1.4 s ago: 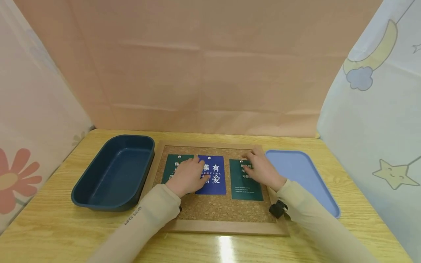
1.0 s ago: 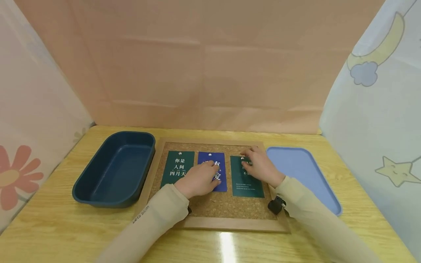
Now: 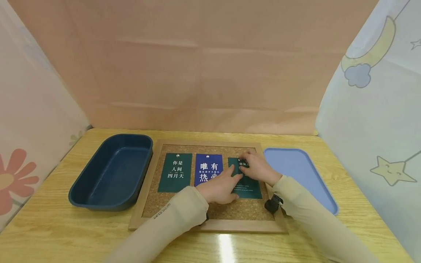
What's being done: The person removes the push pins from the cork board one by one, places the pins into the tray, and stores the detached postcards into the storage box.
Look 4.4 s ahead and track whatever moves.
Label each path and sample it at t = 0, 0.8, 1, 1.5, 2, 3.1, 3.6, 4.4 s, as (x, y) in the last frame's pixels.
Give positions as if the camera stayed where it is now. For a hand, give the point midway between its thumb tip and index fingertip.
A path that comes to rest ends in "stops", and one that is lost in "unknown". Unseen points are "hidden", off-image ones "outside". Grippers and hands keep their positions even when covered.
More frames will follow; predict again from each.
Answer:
right hand: (243, 165) (242, 164) (243, 165) (244, 160) (243, 161) (243, 161) (248, 160) (266, 157)

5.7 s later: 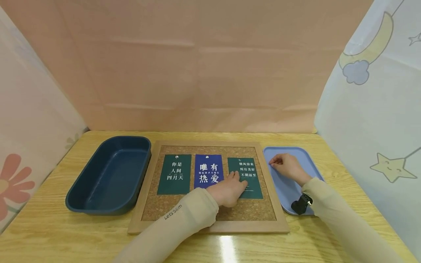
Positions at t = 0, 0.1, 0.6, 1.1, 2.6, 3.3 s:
right hand: (276, 166) (276, 165) (265, 157) (250, 162) stops

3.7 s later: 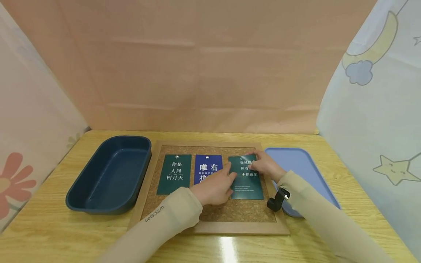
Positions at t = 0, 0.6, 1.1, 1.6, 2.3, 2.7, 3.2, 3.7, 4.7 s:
left hand: (239, 185) (218, 176) (197, 168) (176, 164) (148, 161) (135, 161) (120, 161) (107, 165) (84, 168)

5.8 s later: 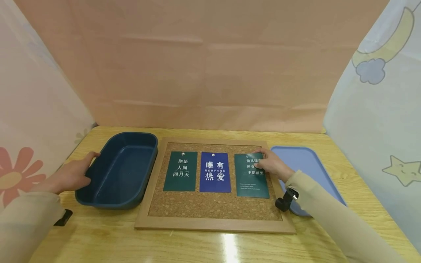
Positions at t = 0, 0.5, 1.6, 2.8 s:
dark green postcard with white text and fine print: (251, 175) (251, 175) (250, 171) (230, 169)
right hand: (257, 160) (257, 159) (256, 153) (236, 153)

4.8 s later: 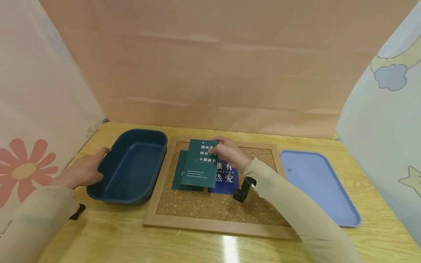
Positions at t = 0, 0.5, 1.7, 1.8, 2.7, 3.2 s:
dark green postcard with white text and fine print: (201, 163) (188, 162) (163, 163) (162, 162) (146, 162) (138, 164)
right hand: (211, 146) (199, 145) (175, 144) (172, 144) (156, 144) (144, 149)

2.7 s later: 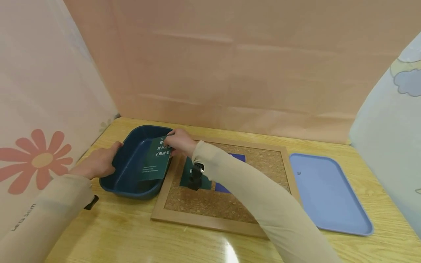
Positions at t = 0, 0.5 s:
dark green postcard with white text and fine print: (156, 158) (148, 160)
right hand: (166, 141) (154, 146)

